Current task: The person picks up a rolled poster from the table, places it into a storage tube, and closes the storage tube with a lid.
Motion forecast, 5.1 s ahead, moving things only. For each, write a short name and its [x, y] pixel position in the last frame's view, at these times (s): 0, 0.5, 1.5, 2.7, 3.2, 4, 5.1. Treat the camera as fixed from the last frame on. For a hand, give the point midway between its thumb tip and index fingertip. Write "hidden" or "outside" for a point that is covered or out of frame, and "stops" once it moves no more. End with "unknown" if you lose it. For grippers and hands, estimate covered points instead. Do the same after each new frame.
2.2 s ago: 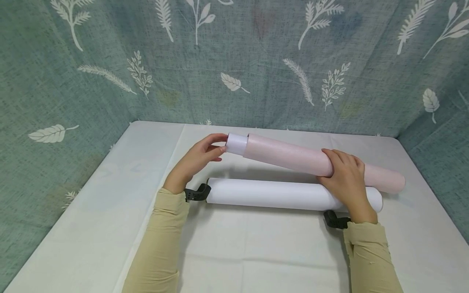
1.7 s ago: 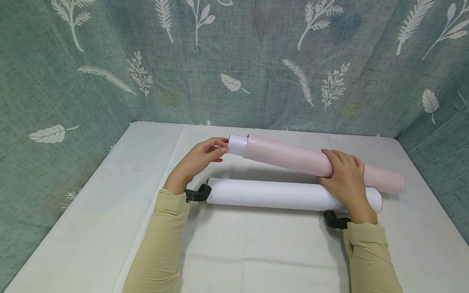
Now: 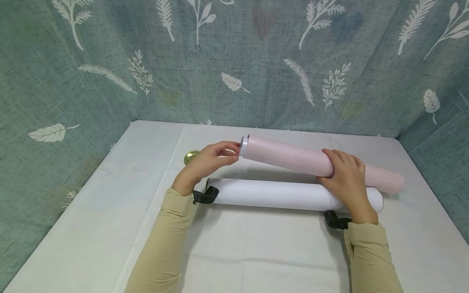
left hand: [230, 156] [232, 158] [234, 157] [192, 142] [201, 155] [195, 163] [195, 161]

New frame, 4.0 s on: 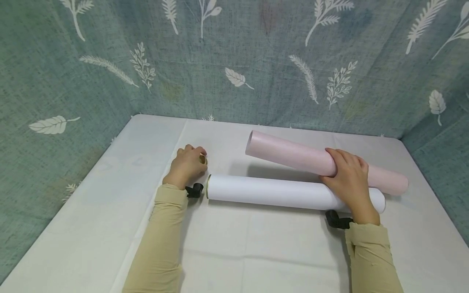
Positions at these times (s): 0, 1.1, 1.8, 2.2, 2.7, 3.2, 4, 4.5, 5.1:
gold metal lid: [202, 157] [200, 155] [204, 150] [209, 144] [218, 142] [234, 142] [245, 140] [249, 142] [248, 143]
left hand: [197, 160] [197, 157] [200, 149] [203, 141] [213, 135] [227, 137] [238, 138] [240, 139] [241, 142]

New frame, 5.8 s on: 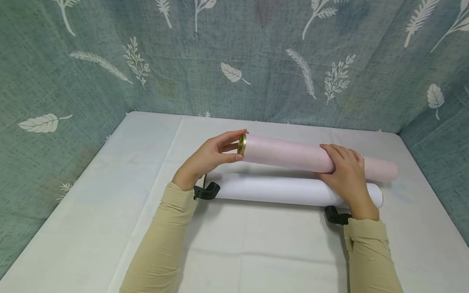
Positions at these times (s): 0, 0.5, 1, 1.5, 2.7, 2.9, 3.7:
pink storage tube: [320, 159] [320, 159] [308, 154] [287, 147] [276, 149] [275, 150] hidden
gold metal lid: [242, 146] [242, 146] [230, 139] [210, 134] [204, 141] [203, 142] hidden
left hand: [235, 144] [236, 144] [228, 138] [208, 132] unknown
right hand: [310, 160] [309, 159] [309, 156] [318, 153] [324, 155] [322, 154] unknown

